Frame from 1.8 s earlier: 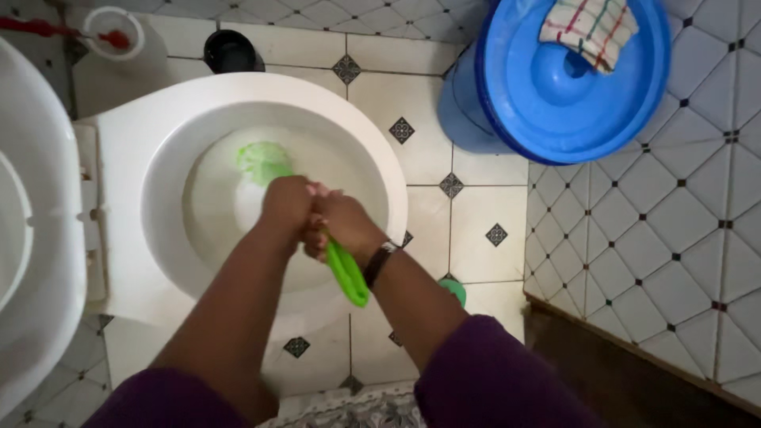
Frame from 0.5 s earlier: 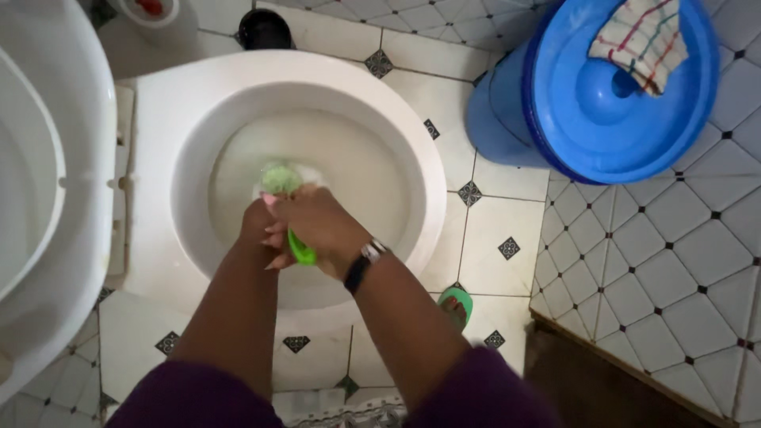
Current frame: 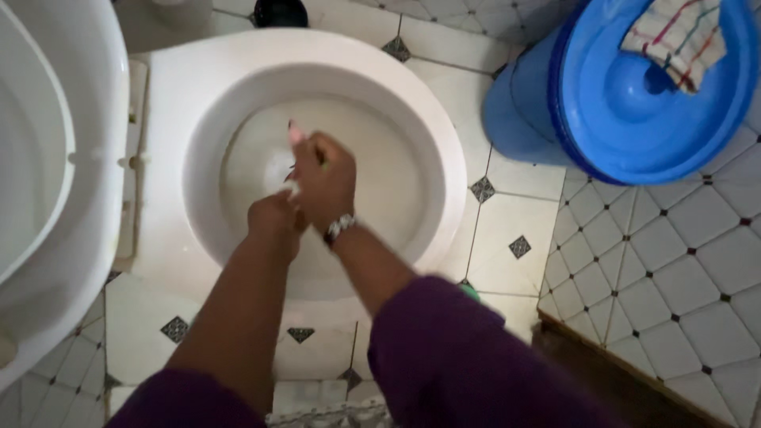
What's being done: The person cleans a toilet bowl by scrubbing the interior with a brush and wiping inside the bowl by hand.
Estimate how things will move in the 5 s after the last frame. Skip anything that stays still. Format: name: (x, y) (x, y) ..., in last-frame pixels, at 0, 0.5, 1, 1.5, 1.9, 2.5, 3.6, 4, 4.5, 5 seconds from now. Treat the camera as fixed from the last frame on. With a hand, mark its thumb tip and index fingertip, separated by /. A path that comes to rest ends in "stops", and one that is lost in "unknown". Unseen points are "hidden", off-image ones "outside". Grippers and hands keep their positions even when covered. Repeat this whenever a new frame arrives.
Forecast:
green toilet brush: (331, 213) (375, 212) (357, 198) (355, 191) (366, 197) (360, 220) (390, 185) (388, 194) hidden hidden
left hand: (297, 195)/(301, 184) (367, 210)/(354, 201) (332, 150)/(363, 182) (308, 148)/(319, 183) (316, 159)/(328, 202) (324, 165)/(318, 211) (371, 156)/(357, 179) (374, 163)/(360, 179) (382, 182)/(368, 189) (370, 210)/(358, 210)
right hand: (288, 143)/(289, 164) (162, 245)/(212, 286) (188, 207)/(232, 236) (120, 224)/(160, 239) (123, 217)/(157, 229) (120, 205)/(159, 220) (212, 190)/(250, 210) (221, 196)/(253, 210) (281, 144)/(304, 164) (294, 166)/(311, 187)

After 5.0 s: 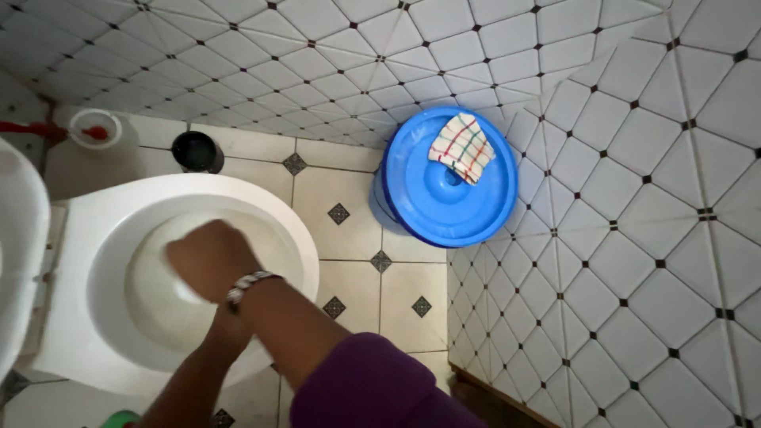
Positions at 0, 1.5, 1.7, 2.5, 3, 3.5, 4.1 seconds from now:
green toilet brush: hidden hidden (245, 300) (245, 308) (245, 292) (244, 281) hidden
left hand: (272, 291)/(263, 292) (266, 279)/(264, 262) (271, 285)/(268, 269) (268, 285)/(263, 271) (271, 294)/(266, 283) (276, 280)/(270, 270) (267, 272)/(261, 263)
right hand: (176, 262)/(194, 276) (174, 234)/(192, 251) (206, 239)/(216, 245) (199, 236)/(210, 246) (207, 236)/(221, 250) (221, 231)/(229, 236) (171, 225)/(183, 226)

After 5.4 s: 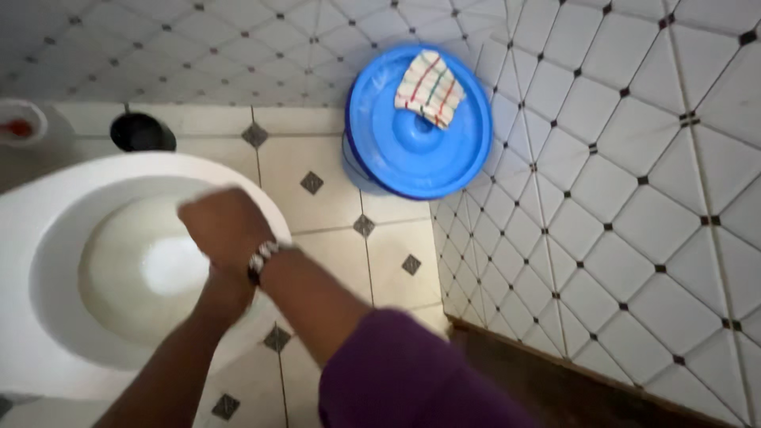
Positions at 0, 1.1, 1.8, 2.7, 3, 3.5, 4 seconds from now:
green toilet brush: hidden (229, 238) (198, 248) (195, 272) (194, 280) (196, 295) (199, 310)
left hand: (253, 281)/(255, 263) (260, 244)/(256, 268) (242, 251)/(230, 280) (246, 271)/(246, 276) (228, 287)/(230, 278) (214, 270)/(214, 254) (228, 266)/(229, 266)
right hand: (192, 220)/(202, 226) (170, 187)/(184, 209) (142, 178)/(166, 204) (169, 221)/(182, 228) (154, 242)/(161, 237) (86, 241)/(109, 251) (151, 220)/(157, 234)

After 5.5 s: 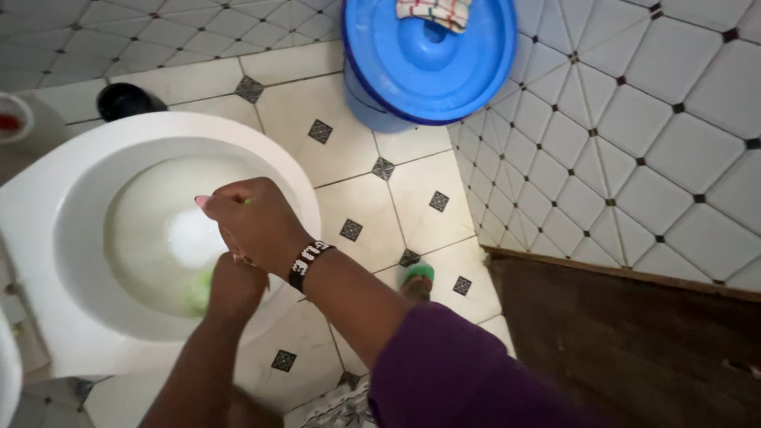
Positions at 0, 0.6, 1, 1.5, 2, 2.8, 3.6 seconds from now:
green toilet brush: (218, 262) (225, 235) (217, 243) (151, 214) (164, 205) (182, 177) (161, 231)
left hand: (267, 256)/(260, 277) (261, 258)/(257, 257) (245, 237)/(245, 234) (223, 223)/(220, 213) (234, 232)/(222, 214) (237, 220)/(240, 228) (231, 224)/(216, 216)
right hand: (213, 198)/(232, 230) (152, 207)/(195, 239) (139, 193)/(159, 206) (102, 219)/(131, 230) (118, 209)/(145, 219) (134, 187)/(161, 205) (124, 238)/(159, 238)

